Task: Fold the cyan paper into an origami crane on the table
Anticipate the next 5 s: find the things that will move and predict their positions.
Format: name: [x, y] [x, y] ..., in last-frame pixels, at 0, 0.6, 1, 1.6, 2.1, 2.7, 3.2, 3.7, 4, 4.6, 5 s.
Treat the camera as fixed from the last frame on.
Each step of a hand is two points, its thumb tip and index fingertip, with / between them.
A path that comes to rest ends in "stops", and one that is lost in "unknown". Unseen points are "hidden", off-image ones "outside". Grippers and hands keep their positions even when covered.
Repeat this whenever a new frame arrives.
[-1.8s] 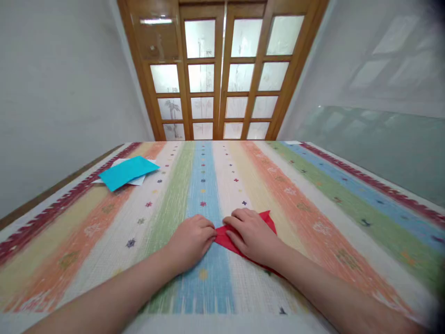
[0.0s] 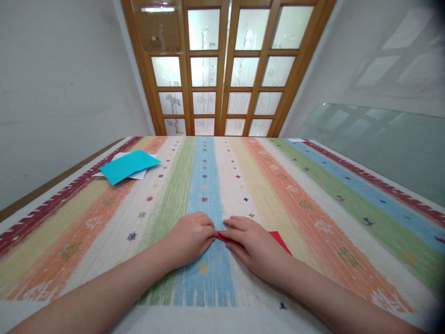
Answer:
red folded paper: [250, 243] [252, 243] [253, 240] [255, 243] [256, 242] [245, 246] [270, 272] [241, 283] [239, 284] [251, 293] [249, 293]
left hand: [217, 237]/[217, 239] [214, 234]/[216, 234] [215, 233]/[217, 234] [214, 233]/[218, 234] [217, 236]/[220, 237] [218, 236]/[222, 232] [210, 211]/[208, 224] [228, 232]/[222, 247] [228, 236]/[218, 250] [204, 203]/[199, 218] [231, 249]/[224, 251]
right hand: [227, 241]/[217, 238] [226, 242]/[217, 240] [226, 240]/[217, 238] [227, 242]/[219, 242] [231, 241]/[228, 238] [231, 246]/[228, 236] [235, 237]/[238, 240] [222, 251]/[225, 256] [218, 260]/[230, 263] [222, 261]/[228, 266] [221, 260]/[231, 262]

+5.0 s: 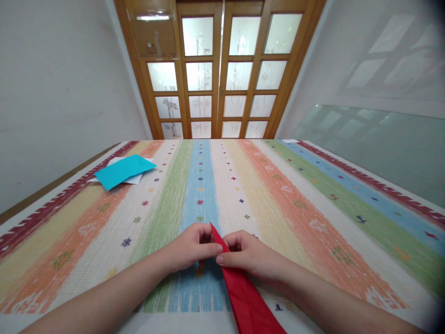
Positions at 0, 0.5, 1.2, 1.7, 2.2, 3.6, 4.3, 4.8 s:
red folded paper: [243, 295] [268, 296] [263, 282] [253, 294] [233, 252] [230, 201] [227, 218] [229, 231]
left hand: [226, 251]/[219, 253] [216, 260]/[212, 258] [208, 214]/[201, 228] [224, 241]/[213, 262] [207, 218]/[199, 239] [191, 205]/[190, 215] [204, 216]/[203, 227] [209, 236]/[215, 233]
right hand: [215, 262]/[226, 264] [227, 276]/[241, 274] [224, 249]/[241, 254] [225, 278]/[238, 272] [243, 276]/[251, 268] [250, 195]/[249, 192] [238, 222]/[228, 219] [234, 234]/[233, 237]

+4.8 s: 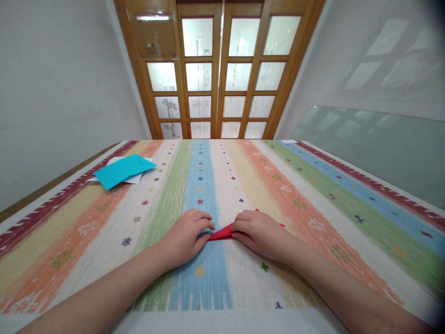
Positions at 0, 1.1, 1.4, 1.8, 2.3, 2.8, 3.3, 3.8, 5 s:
left hand: [209, 236]/[215, 233] [216, 247]/[225, 240] [216, 250]/[226, 241] [219, 250]/[226, 245] [214, 249]/[207, 252] [212, 255]/[199, 254] [219, 252]/[228, 239] [225, 267]/[234, 238] [225, 267]/[232, 238]
right hand: [234, 233]/[233, 236] [234, 221]/[235, 226] [235, 224]/[233, 230] [233, 225]/[230, 229] [233, 224]/[229, 229] [233, 224]/[229, 228] [233, 224]/[230, 229] [231, 225]/[224, 211] [238, 227]/[228, 210]

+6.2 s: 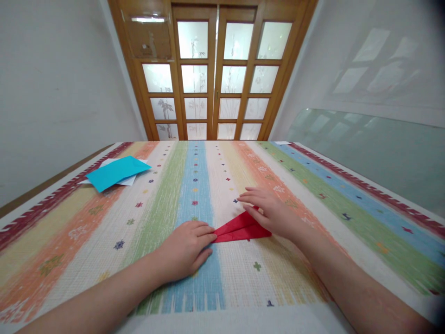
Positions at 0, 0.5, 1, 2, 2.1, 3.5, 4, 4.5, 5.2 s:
red folded paper: [238, 228] [225, 235] [226, 235] [229, 216] [224, 219] [203, 238] [198, 237] [196, 237] [192, 234]
left hand: [213, 251]/[222, 240] [209, 242]/[217, 243] [207, 238]/[212, 229] [216, 257]/[218, 252] [215, 270]/[225, 251] [207, 249]/[203, 247] [196, 229]/[188, 237] [193, 230]/[186, 234] [173, 212]/[174, 215]
right hand: [247, 206]/[236, 204] [228, 232]/[226, 235] [228, 233]/[227, 238] [228, 227]/[225, 229] [231, 226]/[228, 229] [229, 238]/[229, 244] [227, 229]/[232, 236] [230, 228]/[237, 234] [233, 228]/[238, 233]

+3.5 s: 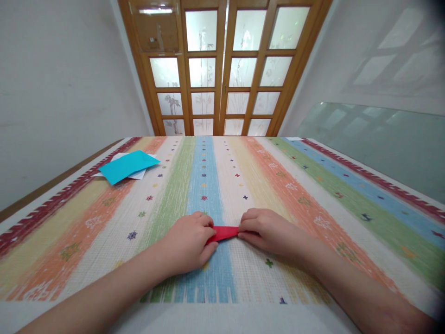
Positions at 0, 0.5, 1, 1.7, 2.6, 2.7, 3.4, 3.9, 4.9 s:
red folded paper: [214, 234] [209, 232] [207, 232] [203, 229] [217, 235] [217, 238] [193, 265] [219, 248] [243, 239]
left hand: [218, 244]/[214, 242] [206, 224]/[198, 231] [203, 225]/[197, 229] [184, 207]/[185, 210] [221, 240]/[215, 242] [220, 241]/[213, 244] [225, 244]/[219, 245] [221, 219]/[229, 220] [218, 236]/[221, 237]
right hand: [241, 235]/[241, 241] [238, 226]/[243, 233] [240, 224]/[248, 231] [244, 225]/[249, 230] [242, 232]/[243, 235] [240, 234]/[241, 237] [239, 231]/[236, 230] [232, 221]/[240, 223] [239, 234]/[234, 240]

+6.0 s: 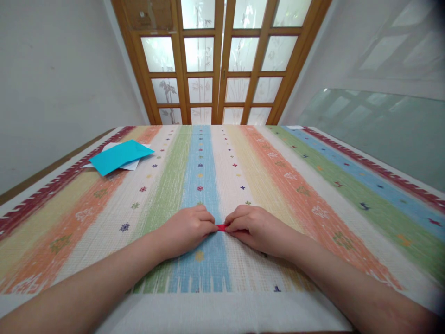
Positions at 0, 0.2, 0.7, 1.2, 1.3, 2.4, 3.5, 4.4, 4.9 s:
red folded paper: [233, 229] [233, 230] [232, 230] [231, 230] [229, 230] [231, 232] [231, 234] [238, 236] [253, 238]
left hand: [214, 231]/[217, 235] [215, 235]/[214, 237] [214, 235]/[214, 236] [199, 236]/[197, 244] [195, 235]/[190, 243] [200, 224]/[198, 228] [202, 222]/[205, 223] [209, 229]/[205, 231] [209, 227]/[210, 230]
right hand: [231, 232]/[225, 239] [230, 231]/[224, 237] [227, 232]/[220, 235] [228, 230]/[218, 233] [228, 230]/[219, 234] [228, 233]/[217, 235] [227, 234]/[215, 234] [234, 240]/[236, 241] [258, 245]/[266, 246]

